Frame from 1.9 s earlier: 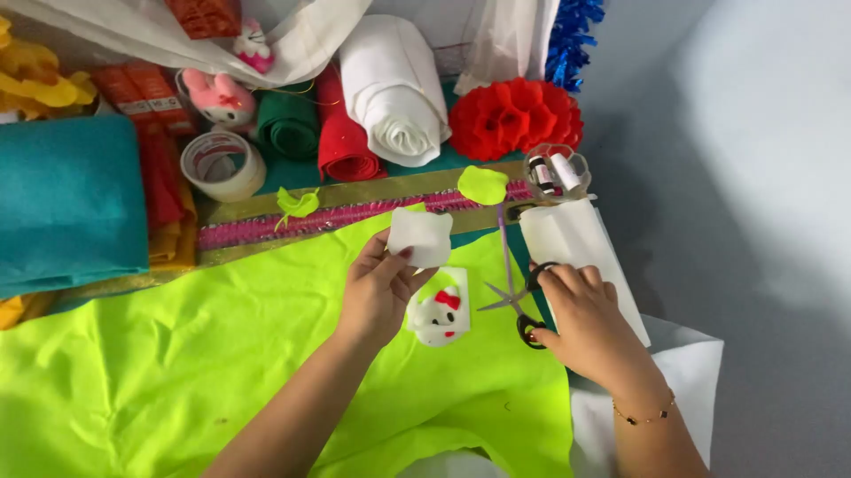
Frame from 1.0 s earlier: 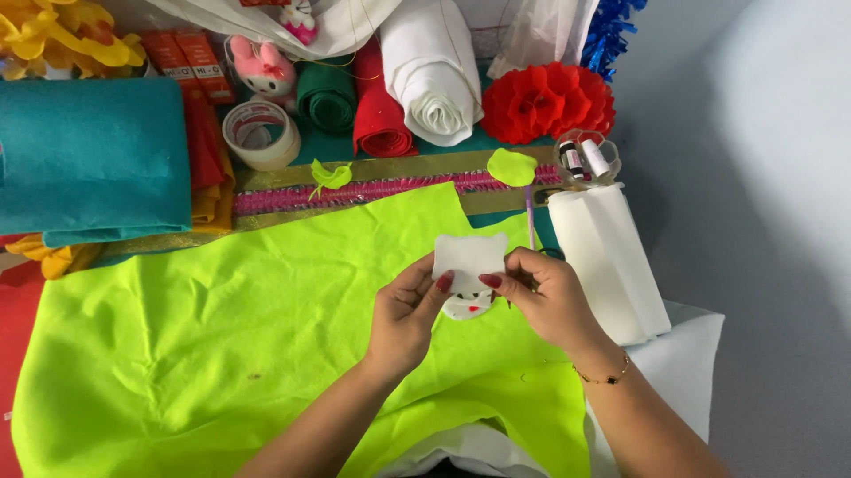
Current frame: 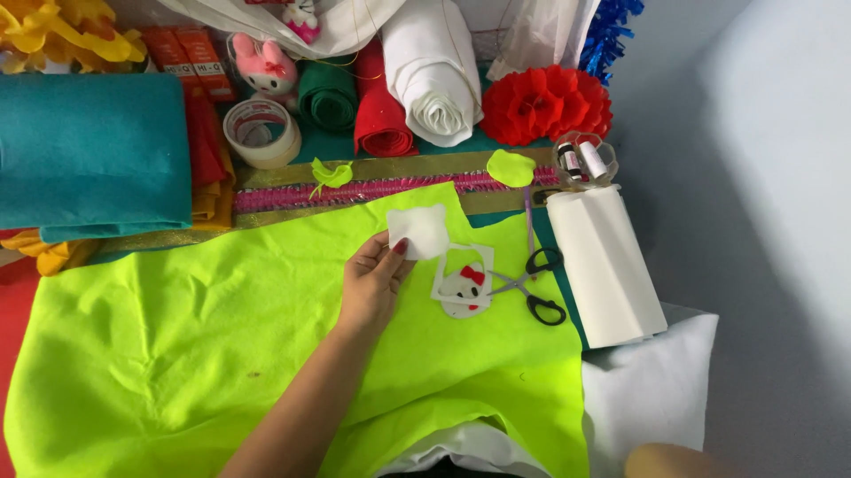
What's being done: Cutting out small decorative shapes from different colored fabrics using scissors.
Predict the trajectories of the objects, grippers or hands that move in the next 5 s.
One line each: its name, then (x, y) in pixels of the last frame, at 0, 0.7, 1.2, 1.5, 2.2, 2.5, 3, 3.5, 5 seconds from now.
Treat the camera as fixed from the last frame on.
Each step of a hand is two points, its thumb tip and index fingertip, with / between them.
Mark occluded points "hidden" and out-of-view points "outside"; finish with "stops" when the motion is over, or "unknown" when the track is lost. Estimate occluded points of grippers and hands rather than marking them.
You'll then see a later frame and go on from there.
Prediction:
black-handled scissors: (523, 283) (523, 283) (514, 288) (515, 295) (506, 300) (503, 298) (495, 295) stops
plain white felt cat-head cutout: (418, 231) (417, 234) (419, 238) (419, 240) (416, 240) (410, 239) (394, 229) (408, 234) hidden
felt Hello Kitty face with red bow: (464, 292) (464, 292) (464, 292) (464, 292) (464, 292) (464, 292) (464, 292) (468, 300) (442, 246)
white felt scrap with hole: (464, 272) (460, 253) (443, 276) (443, 276) (443, 276) (429, 282) (439, 265) (452, 257) (452, 257)
left hand: (401, 243)/(402, 227) (405, 247)/(403, 229) (408, 249)/(403, 229) (407, 246)/(404, 230) (390, 238)/(400, 236) (383, 236)/(394, 239) (365, 233)/(384, 237) (385, 241)/(392, 231) (408, 258)/(425, 234)

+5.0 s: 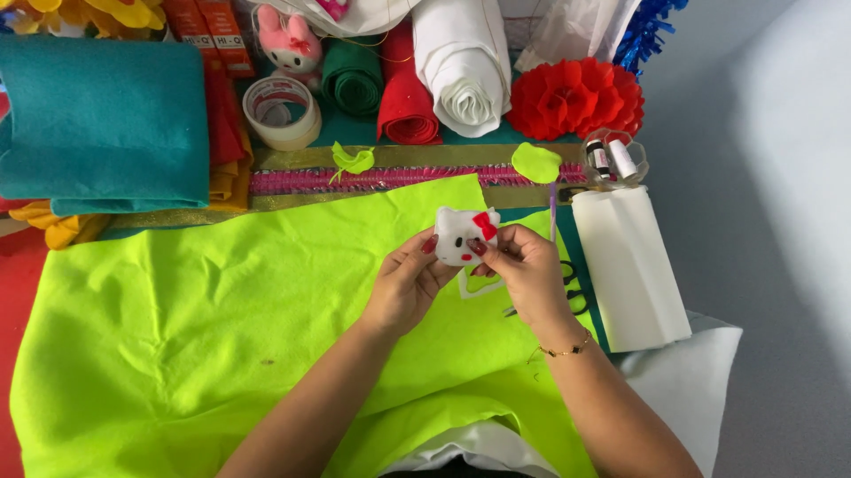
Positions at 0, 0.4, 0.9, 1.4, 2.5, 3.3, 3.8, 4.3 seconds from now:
black-handled scissors: (561, 292) (561, 292) (561, 292) (561, 292) (547, 289) (635, 310) (625, 325) (617, 325)
felt Hello Kitty face with red bow: (465, 238) (464, 239) (464, 243) (484, 281) (494, 309) (504, 329) stops
left hand: (430, 249)/(448, 224) (439, 247)/(449, 223) (441, 249)/(449, 227) (467, 275)/(482, 260) (490, 311)/(495, 297) (497, 336)/(510, 321) (500, 337)/(516, 326) (502, 339)/(516, 327)
right hand: (475, 247)/(481, 248) (469, 246)/(477, 249) (484, 246)/(507, 225) (492, 267)/(491, 258) (575, 304)/(569, 287) (663, 321)/(645, 282) (672, 359)/(649, 304) (663, 351)/(637, 309)

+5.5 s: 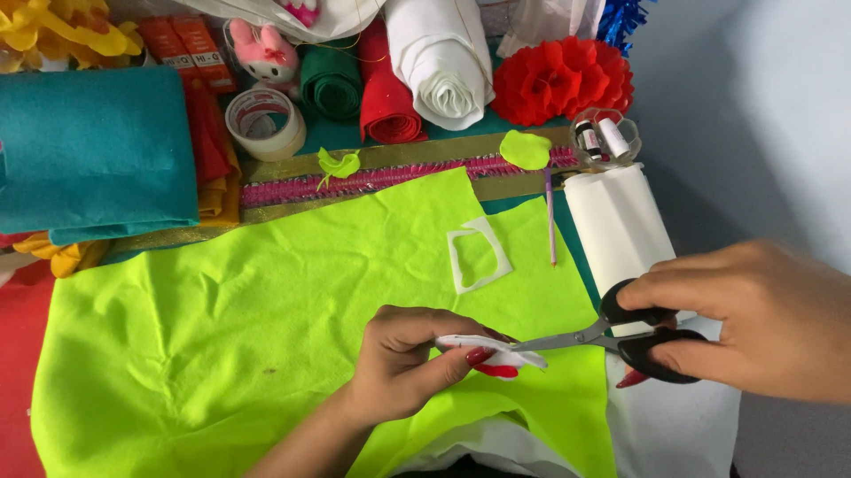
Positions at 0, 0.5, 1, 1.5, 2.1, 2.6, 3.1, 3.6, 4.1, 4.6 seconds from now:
black-handled scissors: (592, 335) (585, 328) (590, 335) (599, 339) (616, 349) (602, 353) (605, 354) (602, 361) (596, 361) (588, 373)
felt Hello Kitty face with red bow: (491, 355) (491, 353) (493, 359) (499, 360) (498, 363) (503, 370) (508, 376) (510, 377) (513, 377) (513, 383)
left hand: (477, 351)/(492, 342) (475, 356)/(485, 339) (473, 362)/(484, 344) (479, 364)/(492, 346) (484, 364)/(500, 350) (490, 372)/(504, 355) (493, 376)/(510, 362) (495, 377)/(509, 363) (496, 376)/(511, 362) (497, 386)/(513, 368)
right hand: (657, 347)/(623, 305) (653, 346)/(617, 298) (651, 352)/(621, 308) (664, 357)/(630, 309) (679, 376)/(649, 325) (655, 377)/(630, 345) (662, 375)/(633, 338) (671, 375)/(633, 328) (671, 385)/(627, 316) (672, 405)/(620, 331)

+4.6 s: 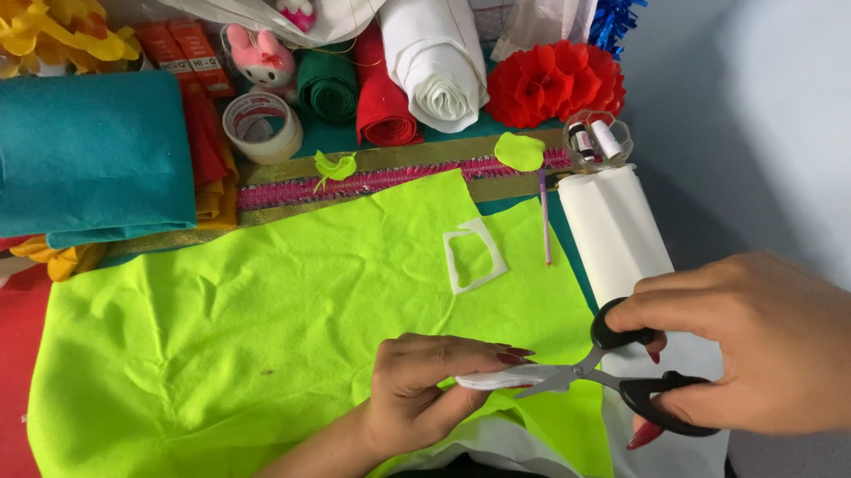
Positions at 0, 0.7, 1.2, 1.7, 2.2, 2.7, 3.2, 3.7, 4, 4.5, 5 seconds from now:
black-handled scissors: (584, 370) (577, 375) (575, 379) (570, 375) (596, 336) (677, 366) (679, 351) (655, 298) (642, 294) (617, 344) (600, 385)
plain white felt cat-head cutout: hidden hidden hidden hidden (555, 381) hidden hidden hidden hidden (534, 369) (546, 393)
felt Hello Kitty face with red bow: (509, 378) (509, 385) (509, 387) (505, 385) (510, 393) (512, 369) (512, 368) (520, 373) (524, 388) (519, 397) (527, 426)
left hand: (493, 382)/(509, 364) (493, 382)/(510, 367) (492, 381)/(507, 366) (494, 381)/(503, 362) (494, 395)/(461, 349) (498, 369)/(489, 339) (490, 363)/(499, 348) (498, 370)/(501, 352) (497, 390)/(503, 381) (490, 390)/(490, 392) (508, 413)/(507, 414)
right hand: (666, 401)/(614, 328) (646, 393)/(607, 340) (647, 391)/(602, 342) (637, 385)/(601, 323) (650, 363)/(633, 303) (578, 380)/(594, 308) (652, 321)/(619, 296) (596, 344)/(601, 277) (585, 347)/(587, 283) (646, 398)/(638, 308) (695, 424)/(666, 367)

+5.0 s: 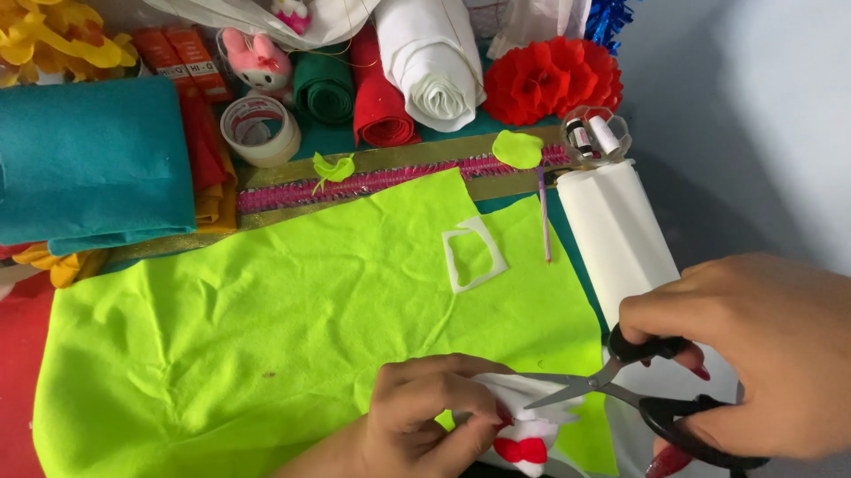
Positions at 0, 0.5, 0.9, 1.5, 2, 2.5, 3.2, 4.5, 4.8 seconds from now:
black-handled scissors: (597, 382) (598, 392) (595, 392) (592, 391) (592, 377) (582, 338) (580, 343) (560, 218) (551, 245)
plain white felt cat-head cutout: (539, 392) (535, 397) (531, 400) (534, 403) (533, 382) (532, 326) (527, 322) (492, 233) (498, 242)
felt Hello Kitty face with red bow: (520, 425) (525, 432) (523, 433) (524, 435) (521, 420) (522, 382) (521, 376) (487, 329) (487, 329)
left hand: (501, 412)/(500, 412) (504, 416)/(502, 417) (501, 422)/(499, 420) (504, 422)/(502, 422) (511, 405)/(508, 401) (517, 354)/(516, 347) (514, 334)/(517, 330) (483, 228)/(483, 220) (494, 238)/(489, 232)
right hand: (692, 420)/(663, 363) (689, 422)/(665, 369) (688, 424)/(658, 368) (672, 423)/(646, 361) (666, 402)/(645, 349) (642, 364)/(622, 315) (645, 367)/(615, 318) (597, 256)/(590, 221) (577, 283)/(581, 240)

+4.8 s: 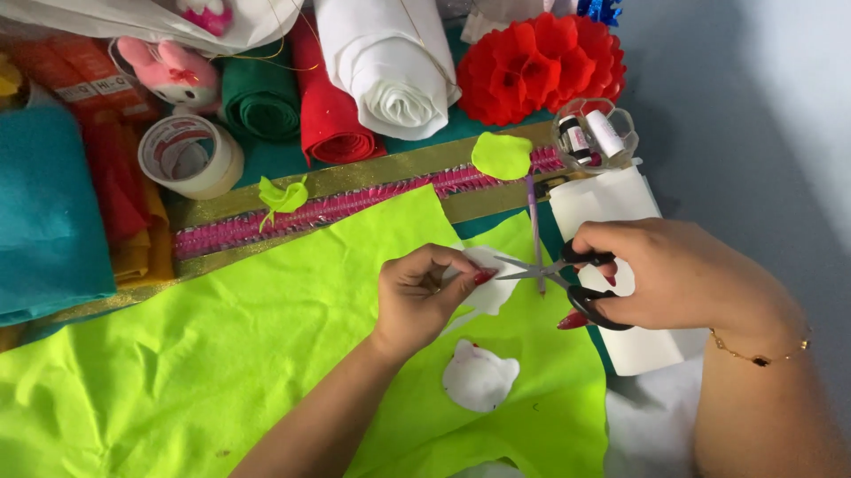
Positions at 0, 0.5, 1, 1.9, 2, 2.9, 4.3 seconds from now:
black-handled scissors: (549, 272) (553, 282) (545, 293) stops
plain white felt cat-head cutout: (485, 280) (495, 293) (496, 304) (503, 304) stops
left hand: (480, 274)/(474, 269) (487, 287)/(474, 279) (489, 296)/(460, 275) (491, 293)/(487, 289) (488, 293)/(483, 292) (499, 298)/(497, 271) (497, 299)/(497, 281)
right hand: (580, 320)/(584, 265) (596, 327)/(590, 275) (580, 343)/(585, 289) (589, 336)/(590, 283) (588, 337)/(588, 286) (590, 349)/(594, 298) (586, 342)/(590, 291)

